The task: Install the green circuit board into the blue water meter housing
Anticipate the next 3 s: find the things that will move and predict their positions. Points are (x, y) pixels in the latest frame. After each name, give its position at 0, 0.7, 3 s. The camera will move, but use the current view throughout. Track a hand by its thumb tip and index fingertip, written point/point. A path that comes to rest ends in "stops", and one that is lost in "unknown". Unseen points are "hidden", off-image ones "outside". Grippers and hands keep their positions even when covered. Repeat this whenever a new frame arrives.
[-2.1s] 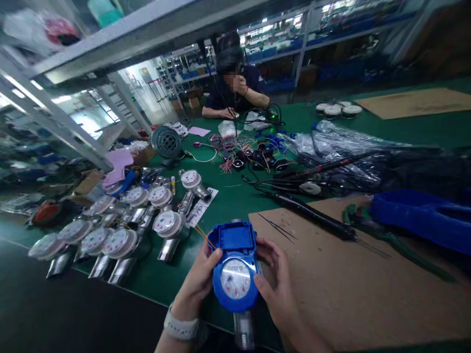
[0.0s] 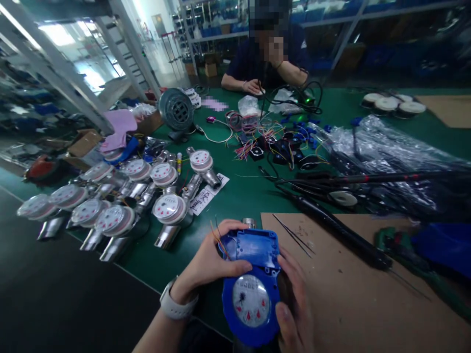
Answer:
left hand: (253, 269)/(249, 229) (230, 260)/(228, 227) unknown
right hand: (282, 304)/(279, 261) (260, 258)/(257, 229) (256, 258)/(255, 230)

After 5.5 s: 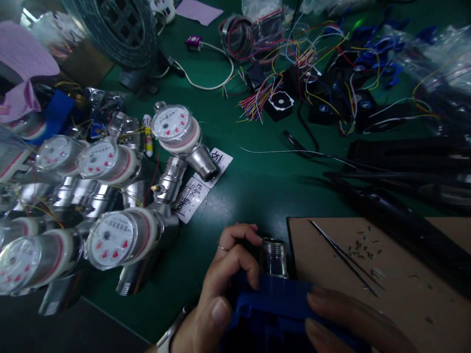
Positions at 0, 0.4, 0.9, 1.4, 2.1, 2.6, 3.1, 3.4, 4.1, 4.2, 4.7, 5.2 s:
water meter with blue housing: (283, 322) (282, 327) (282, 331) outside outside outside outside outside outside outside outside outside
left hand: (247, 266)/(253, 283) (239, 291)/(254, 291) (224, 303)/(247, 283) (226, 296)/(252, 290) (225, 291)/(252, 294) (224, 285)/(252, 290) (225, 263)/(250, 275) (225, 256)/(248, 269) (226, 255)/(251, 265) stops

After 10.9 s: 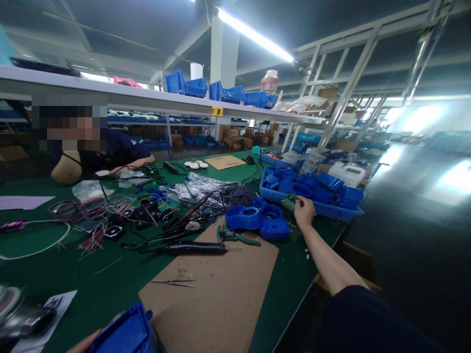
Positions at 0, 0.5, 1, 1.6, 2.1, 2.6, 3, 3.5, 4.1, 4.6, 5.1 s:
green circuit board with LCD and red lead: (289, 204) (296, 198) (206, 225) (125, 343) (125, 349) stops
right hand: (295, 202)/(294, 199) (297, 196)/(296, 195) (197, 233)/(196, 229) (116, 333)/(116, 337) outside/(128, 338) (107, 324)/outside (96, 332)/outside (93, 341)/outside (92, 341)/outside (92, 340)/outside (89, 343)/outside

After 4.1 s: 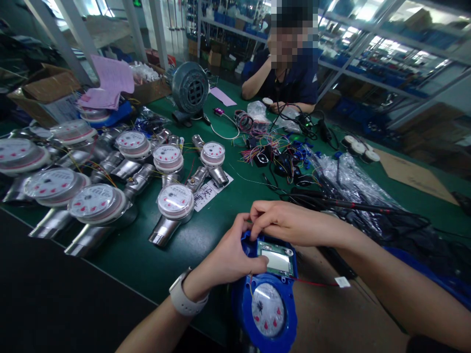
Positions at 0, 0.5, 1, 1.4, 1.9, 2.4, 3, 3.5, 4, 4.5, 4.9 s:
left hand: (268, 261)/(262, 224) (267, 262)/(261, 225) (268, 262)/(261, 225) (268, 262)/(261, 224) (268, 262)/(259, 223) (267, 261)/(259, 224) (258, 241)/(260, 226) (249, 247)/(254, 229) (247, 245)/(251, 226) (243, 240)/(243, 215) (244, 240)/(242, 217)
right hand: (259, 229)/(251, 243) (259, 228)/(251, 243) (258, 228)/(250, 242) (261, 225)/(253, 241) (267, 222)/(255, 236) (293, 250)/(275, 226) (290, 283)/(281, 233) (275, 273)/(272, 235) stops

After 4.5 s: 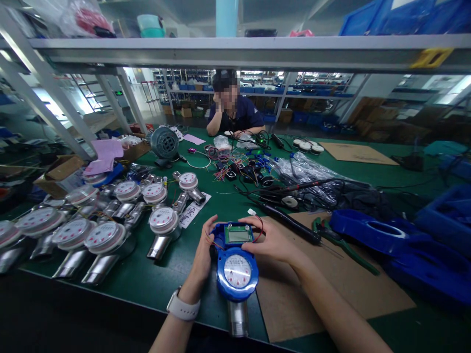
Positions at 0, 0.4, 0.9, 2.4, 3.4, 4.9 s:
water meter with blue housing: (236, 264) (236, 262) (237, 263) (238, 264) (238, 265) (233, 248)
left hand: (214, 231)/(216, 217) (213, 229)/(216, 219) (234, 228)/(232, 222) (232, 226)/(233, 225) (234, 247)/(221, 222) (230, 247)/(224, 226)
right hand: (242, 247)/(238, 223) (241, 248)/(238, 223) (242, 247)/(237, 223) (244, 238)/(239, 224) stops

